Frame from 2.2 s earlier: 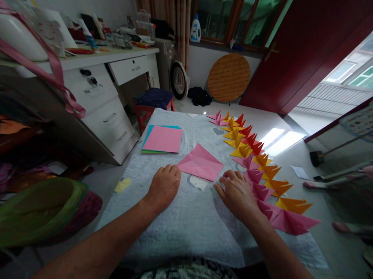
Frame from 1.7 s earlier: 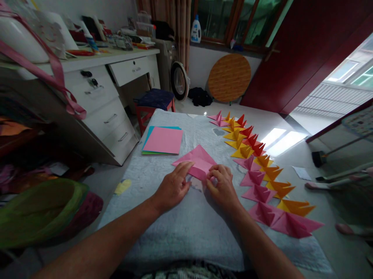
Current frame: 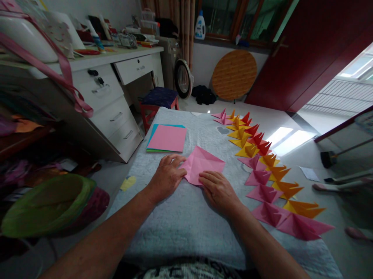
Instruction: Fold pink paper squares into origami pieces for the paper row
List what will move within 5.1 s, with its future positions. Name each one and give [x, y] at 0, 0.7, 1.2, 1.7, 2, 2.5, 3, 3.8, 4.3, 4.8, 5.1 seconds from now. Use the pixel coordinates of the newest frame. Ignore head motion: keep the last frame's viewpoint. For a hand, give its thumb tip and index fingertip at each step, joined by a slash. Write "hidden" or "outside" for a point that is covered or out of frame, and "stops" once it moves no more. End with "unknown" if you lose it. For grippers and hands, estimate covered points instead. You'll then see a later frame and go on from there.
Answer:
left hand: [183, 175]/[186, 176] [177, 169]/[178, 171] [182, 173]/[184, 172] [180, 170]/[180, 170] [179, 168]/[178, 169] [198, 185]/[204, 179] [199, 187]/[203, 182] [199, 188]/[203, 183] [198, 188]/[204, 179] stops
right hand: [203, 185]/[196, 181] [201, 184]/[195, 182] [204, 178]/[201, 182] [209, 173]/[211, 180] [209, 174]/[211, 180] [209, 174]/[210, 178] [210, 173]/[211, 179] [213, 174]/[214, 180] stops

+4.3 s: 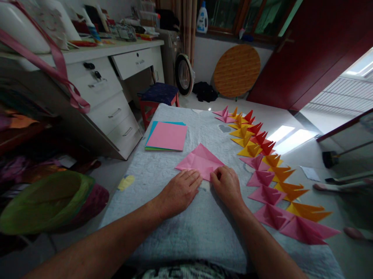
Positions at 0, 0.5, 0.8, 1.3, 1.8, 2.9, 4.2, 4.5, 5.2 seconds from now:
left hand: [198, 189]/[204, 180] [198, 190]/[204, 179] [199, 189]/[204, 178] [198, 189]/[203, 179] [198, 189]/[204, 180] [177, 166]/[177, 167] [177, 167]/[177, 168] [175, 167]/[175, 168] [169, 164]/[174, 162]
right hand: [215, 173]/[215, 179] [214, 172]/[215, 179] [215, 173]/[216, 179] [217, 172]/[218, 176] [207, 182]/[198, 176] [182, 188]/[183, 175] [179, 188]/[181, 174] [178, 188]/[179, 174] [176, 188]/[177, 173]

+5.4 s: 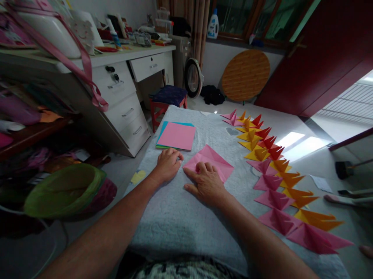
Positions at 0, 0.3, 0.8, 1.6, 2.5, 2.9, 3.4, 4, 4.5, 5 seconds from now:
creased pink origami paper square: [209, 158] [209, 158] [209, 159] [209, 163] [213, 166] [210, 165] [218, 164] [216, 162] [209, 167] [212, 177]
left hand: [179, 161]/[182, 161] [179, 161]/[182, 160] [183, 159]/[182, 160] [185, 165]/[182, 159] [197, 171]/[201, 164] [196, 173]/[200, 174] [194, 166]/[197, 167] [205, 170]/[208, 166] [201, 163]/[203, 158] [198, 167]/[200, 160]
right hand: [183, 186]/[184, 170] [180, 186]/[182, 168] [184, 191]/[186, 174] [204, 201]/[208, 181] [230, 185]/[226, 178] [223, 186]/[220, 171] [236, 176]/[239, 159] [231, 172]/[226, 176] [228, 174]/[224, 180] [238, 180]/[232, 173]

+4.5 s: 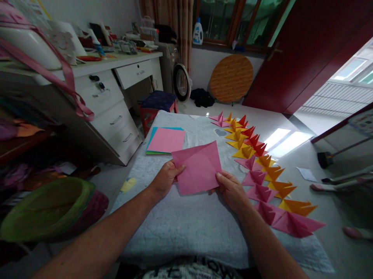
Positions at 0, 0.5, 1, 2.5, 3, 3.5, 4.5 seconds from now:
creased pink origami paper square: [198, 168] [200, 177] [204, 183] [199, 174] [198, 174] [200, 174] [202, 172]
left hand: [189, 166]/[192, 161] [187, 170]/[188, 162] [189, 184]/[201, 178] [189, 181]/[196, 180] [189, 172]/[191, 164] [191, 173]/[194, 172] [202, 191]/[203, 175]
right hand: [216, 173]/[212, 179] [225, 178]/[219, 172] [220, 180]/[208, 172] [211, 189]/[206, 178] [213, 174]/[211, 178] [214, 174]/[209, 175] [213, 173]/[209, 171]

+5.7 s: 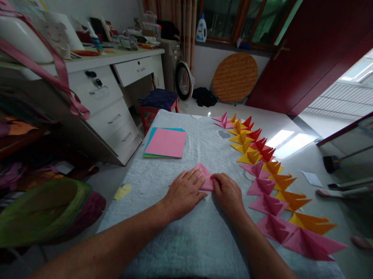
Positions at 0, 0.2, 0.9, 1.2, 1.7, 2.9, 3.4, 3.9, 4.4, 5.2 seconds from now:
creased pink origami paper square: [205, 177] [205, 177] [205, 177] [205, 177] [205, 178] [199, 172] [194, 178] [196, 178] [198, 179] [199, 179]
left hand: [207, 194]/[204, 179] [207, 194]/[204, 178] [207, 193]/[204, 177] [207, 193]/[204, 178] [206, 194]/[204, 179] [202, 212]/[205, 182] [177, 218]/[179, 188] [177, 201]/[182, 186] [179, 211]/[179, 191] [172, 209]/[171, 191]
right hand: [215, 179]/[210, 179] [215, 179]/[209, 179] [215, 179]/[209, 178] [215, 179]/[209, 179] [214, 180]/[209, 180] [198, 190]/[193, 180] [196, 195]/[193, 188] [185, 211]/[183, 186] [198, 214]/[198, 188] [216, 215]/[225, 190]

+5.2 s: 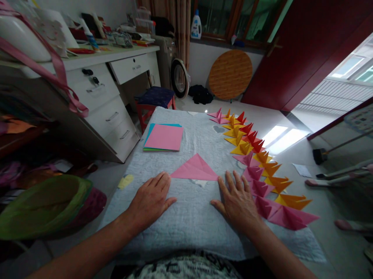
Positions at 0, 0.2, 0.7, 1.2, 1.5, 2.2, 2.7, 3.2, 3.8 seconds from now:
left hand: [172, 196]/[170, 180] [171, 196]/[169, 180] [185, 192]/[191, 178] [174, 195]/[174, 180] [168, 191]/[168, 178] [188, 171]/[188, 166] [185, 163]/[179, 152] [184, 174]/[183, 160] [186, 170]/[180, 153]
right hand: [212, 200]/[219, 178] [211, 198]/[222, 178] [196, 194]/[195, 176] [210, 195]/[211, 181] [219, 193]/[223, 185] [215, 162]/[216, 166] [218, 160]/[219, 157] [201, 175]/[194, 171] [196, 178]/[192, 168]

